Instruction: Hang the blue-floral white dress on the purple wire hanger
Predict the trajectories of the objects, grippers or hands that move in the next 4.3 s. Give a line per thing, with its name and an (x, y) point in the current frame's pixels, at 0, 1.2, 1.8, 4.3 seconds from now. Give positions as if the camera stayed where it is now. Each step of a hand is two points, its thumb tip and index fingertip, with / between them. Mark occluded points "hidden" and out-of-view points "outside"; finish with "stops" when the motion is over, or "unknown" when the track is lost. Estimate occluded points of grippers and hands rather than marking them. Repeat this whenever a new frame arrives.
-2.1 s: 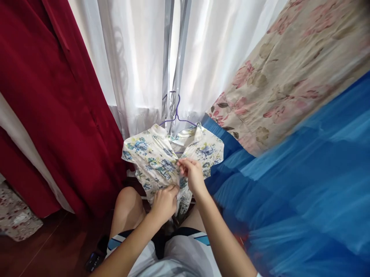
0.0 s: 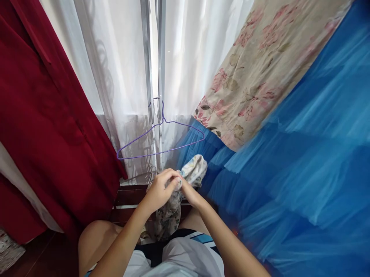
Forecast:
blue-floral white dress: (172, 199) (150, 198) (149, 190) (162, 172)
left hand: (179, 181)/(182, 183) (111, 181)/(116, 182) (130, 142)/(136, 133) (116, 142)/(118, 134)
right hand: (179, 173)/(171, 181) (173, 156)/(171, 158) (174, 167)/(171, 168) (215, 136)/(207, 136)

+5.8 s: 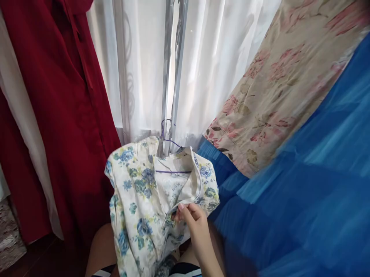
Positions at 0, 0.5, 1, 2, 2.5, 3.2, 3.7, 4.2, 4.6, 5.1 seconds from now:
blue-floral white dress: (153, 202) (146, 200) (148, 196) (159, 187) (161, 187) (165, 189) (154, 225) (184, 207) (156, 193) (155, 179)
right hand: (179, 205)/(176, 218) (159, 210)/(164, 214) (163, 214)/(165, 228) (161, 148)/(160, 156) (166, 157)/(163, 163) (173, 185)/(172, 193) (153, 216)/(149, 209) (201, 165)/(203, 165) (176, 151)/(176, 153) (177, 153)/(175, 153)

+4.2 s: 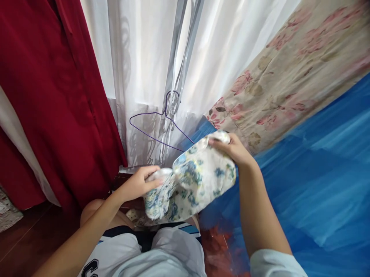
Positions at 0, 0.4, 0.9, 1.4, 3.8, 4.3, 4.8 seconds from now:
blue-floral white dress: (188, 183) (159, 169) (156, 155) (164, 170) (114, 247) (138, 188) (159, 157)
purple wire hanger: (162, 125) (162, 125) (162, 125) (162, 125) (136, 182) (177, 153) (187, 111)
left hand: (165, 182)/(163, 183) (127, 166)/(128, 165) (130, 114)/(135, 108) (131, 128)/(131, 133) unknown
right hand: (209, 144)/(209, 144) (182, 128)/(181, 131) (183, 130)/(180, 130) (209, 147)/(196, 148) (163, 206)/(161, 187) (180, 194)/(188, 165) (192, 147)/(202, 121)

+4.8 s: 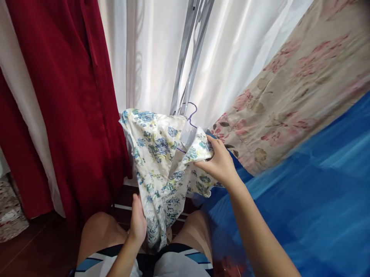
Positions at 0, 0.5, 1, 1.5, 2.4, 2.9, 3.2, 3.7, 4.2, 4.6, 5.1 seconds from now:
blue-floral white dress: (164, 169) (166, 174) (168, 178) (167, 180) (166, 177) (176, 183) (178, 183) (174, 176) (181, 200) (164, 218) (183, 209)
purple wire hanger: (190, 127) (181, 129) (182, 137) stops
right hand: (195, 161)/(204, 136) (196, 163)/(199, 132) (173, 202)/(169, 200) (170, 210)/(174, 223) (181, 173)/(175, 181) (187, 145)/(178, 150) (186, 145)/(179, 155) (184, 179)/(178, 190) (198, 202)/(195, 208) (172, 212)/(164, 204) (208, 176)/(202, 172)

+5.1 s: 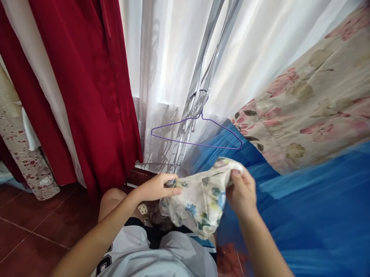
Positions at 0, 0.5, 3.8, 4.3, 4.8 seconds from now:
blue-floral white dress: (197, 199) (198, 182) hidden (168, 178) (166, 169)
purple wire hanger: (198, 128) (198, 128) hidden (197, 120) (197, 120)
left hand: (183, 192)/(181, 187) (153, 162)/(148, 167) unknown
right hand: (228, 169)/(221, 164) (254, 146)/(247, 150) (215, 245)/(201, 226) (194, 201)/(187, 199) (177, 194)/(180, 200)

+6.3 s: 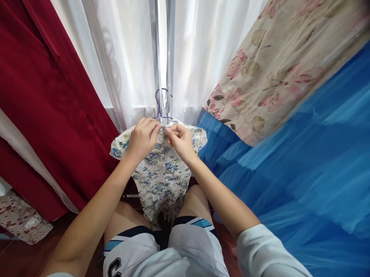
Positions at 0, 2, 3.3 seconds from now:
blue-floral white dress: (161, 165) (172, 162) (162, 167)
left hand: (162, 126)/(163, 128) (154, 172)/(157, 172) (125, 130)/(130, 126)
right hand: (164, 128)/(168, 135) (184, 119)/(186, 130) (214, 140)/(199, 140)

